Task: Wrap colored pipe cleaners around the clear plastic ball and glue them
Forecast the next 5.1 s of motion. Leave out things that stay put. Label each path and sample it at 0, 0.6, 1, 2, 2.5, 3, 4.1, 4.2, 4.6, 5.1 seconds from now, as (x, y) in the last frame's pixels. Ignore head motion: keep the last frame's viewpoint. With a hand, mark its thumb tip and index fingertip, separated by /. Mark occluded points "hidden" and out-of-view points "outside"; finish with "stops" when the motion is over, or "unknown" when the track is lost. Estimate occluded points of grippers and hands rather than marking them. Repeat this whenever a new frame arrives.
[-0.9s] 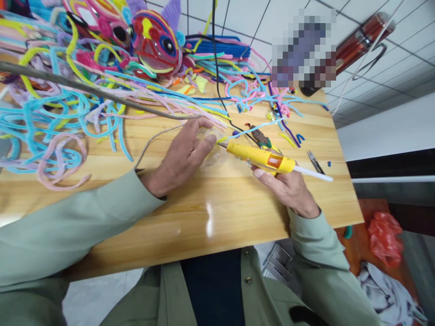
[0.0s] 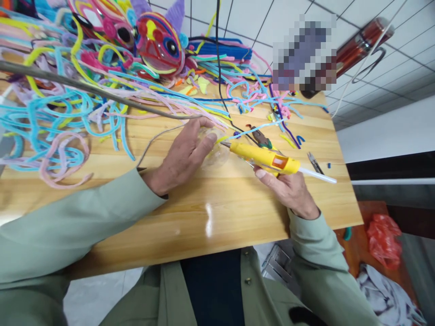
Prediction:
yellow hot glue gun: (264, 158) (270, 151) (274, 145) (276, 142) (261, 145) stops
clear plastic ball with yellow pipe cleaner band: (214, 148) (215, 148) (215, 149) (216, 155) (217, 156) (217, 158) stops
left hand: (217, 134)/(216, 130) (217, 134)/(215, 130) (223, 140)/(214, 128) (217, 150)/(215, 136) (223, 155)/(218, 142) (228, 154)/(217, 141) (226, 168)/(224, 147) (222, 165)/(224, 146) (221, 161)/(224, 146) (219, 155)/(220, 145)
right hand: (251, 173)/(251, 173) (255, 166)/(253, 166) (261, 160)/(255, 161) (257, 161)/(243, 153) (244, 162)/(230, 157) (245, 162)/(230, 155) (248, 160)/(233, 158) (248, 160)/(233, 158) (248, 161)/(234, 157) (245, 163)/(232, 156)

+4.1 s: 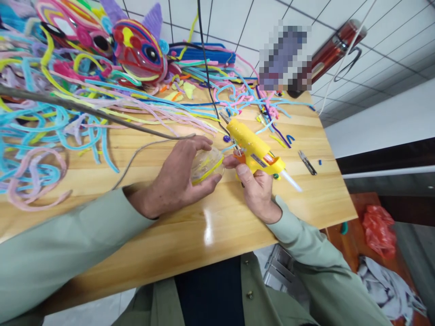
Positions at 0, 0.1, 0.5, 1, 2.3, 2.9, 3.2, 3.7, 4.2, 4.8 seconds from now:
yellow hot glue gun: (254, 148) (254, 147) (253, 148) (252, 149) (251, 149) (259, 141) (260, 139) (258, 138) (257, 139) (261, 137)
clear plastic ball with yellow pipe cleaner band: (207, 167) (207, 166) (207, 166) (205, 166) (205, 168) (214, 168) (216, 169) (217, 171) (214, 169) (211, 160)
left hand: (215, 174)/(211, 152) (212, 171)/(212, 152) (210, 167)/(212, 152) (208, 161)/(208, 150) (211, 155)/(206, 147) (217, 181)/(221, 148) (219, 183)/(225, 152) (219, 187)/(236, 155) (222, 186)/(225, 151) (218, 187)/(218, 139)
right hand: (237, 165)/(223, 163) (237, 165)/(223, 162) (236, 165)/(223, 162) (234, 168)/(222, 161) (233, 166)/(223, 159) (241, 156)/(230, 154) (243, 154)/(230, 152) (241, 154)/(228, 151) (243, 154)/(228, 150) (246, 154)/(233, 149)

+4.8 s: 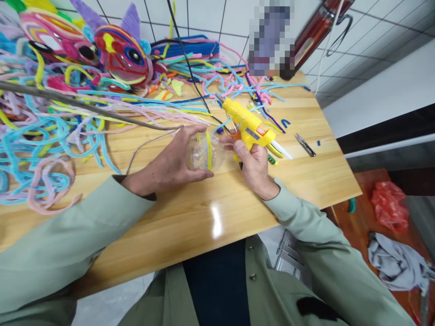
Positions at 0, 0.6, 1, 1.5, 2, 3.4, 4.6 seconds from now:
yellow hot glue gun: (249, 123) (244, 134) (243, 136) (239, 141) (238, 139) (255, 145) (252, 154)
left hand: (214, 177)/(209, 131) (214, 172)/(209, 133) (215, 170)/(211, 135) (216, 172)/(214, 138) (212, 169)/(215, 131) (204, 150)/(206, 140) (203, 150)/(211, 142)
right hand: (235, 141)/(224, 139) (229, 153)/(217, 146) (227, 157)/(219, 149) (223, 160)/(216, 154) (223, 160)/(214, 152) (246, 162)/(240, 154) (245, 169)/(248, 170)

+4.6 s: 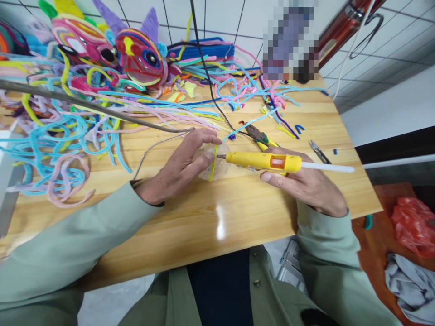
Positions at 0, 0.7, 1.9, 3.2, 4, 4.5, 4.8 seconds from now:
yellow hot glue gun: (264, 162) (269, 161) (270, 159) (271, 156) stops
right hand: (256, 177)/(258, 178) (257, 175)/(263, 176) (259, 176)/(265, 173) (258, 174)/(258, 170) stops

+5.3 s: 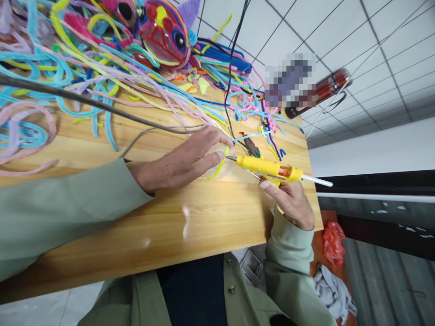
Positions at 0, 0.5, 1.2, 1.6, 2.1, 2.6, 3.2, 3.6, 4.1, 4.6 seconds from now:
yellow hot glue gun: (269, 168) (269, 170) (271, 168) (267, 166) (270, 166) (306, 135) (276, 141) (274, 144) (271, 143) (269, 144)
right hand: (256, 183)/(250, 175) (256, 183)/(252, 177) (265, 184)/(270, 185) (268, 184)/(277, 187) (272, 182)/(277, 185) (287, 151)/(278, 154) (262, 147)/(250, 151) (259, 152)/(246, 157) (257, 153)/(244, 155) (257, 152)/(243, 151)

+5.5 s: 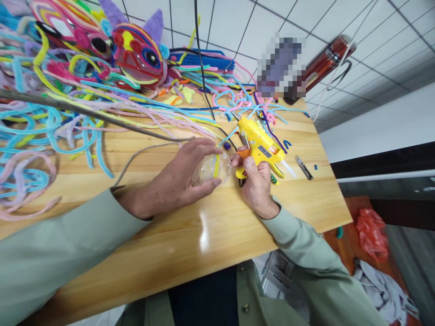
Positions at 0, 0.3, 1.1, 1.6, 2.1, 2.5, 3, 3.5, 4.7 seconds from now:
yellow hot glue gun: (260, 143) (260, 140) (262, 139) (260, 138) (260, 139) (260, 138) (259, 141) (273, 160) (262, 182)
clear plastic ball with yellow pipe cleaner band: (214, 168) (214, 168) (213, 164) (214, 164) (213, 164) (214, 163) (212, 166) (208, 159) (208, 161)
left hand: (218, 178)/(223, 155) (216, 186)/(225, 151) (211, 177)/(218, 144) (215, 185)/(219, 153) (212, 180)/(218, 155) (214, 179)/(217, 145) (214, 175)/(217, 147) (210, 164)/(210, 139) (209, 169)/(217, 142)
right hand: (247, 155)/(235, 160) (249, 152)/(237, 155) (247, 150)/(238, 148) (247, 148)/(239, 147) (245, 149)/(238, 148) (245, 149)/(237, 149) (246, 149)/(239, 148) (259, 178)/(260, 173) (253, 193)/(252, 189)

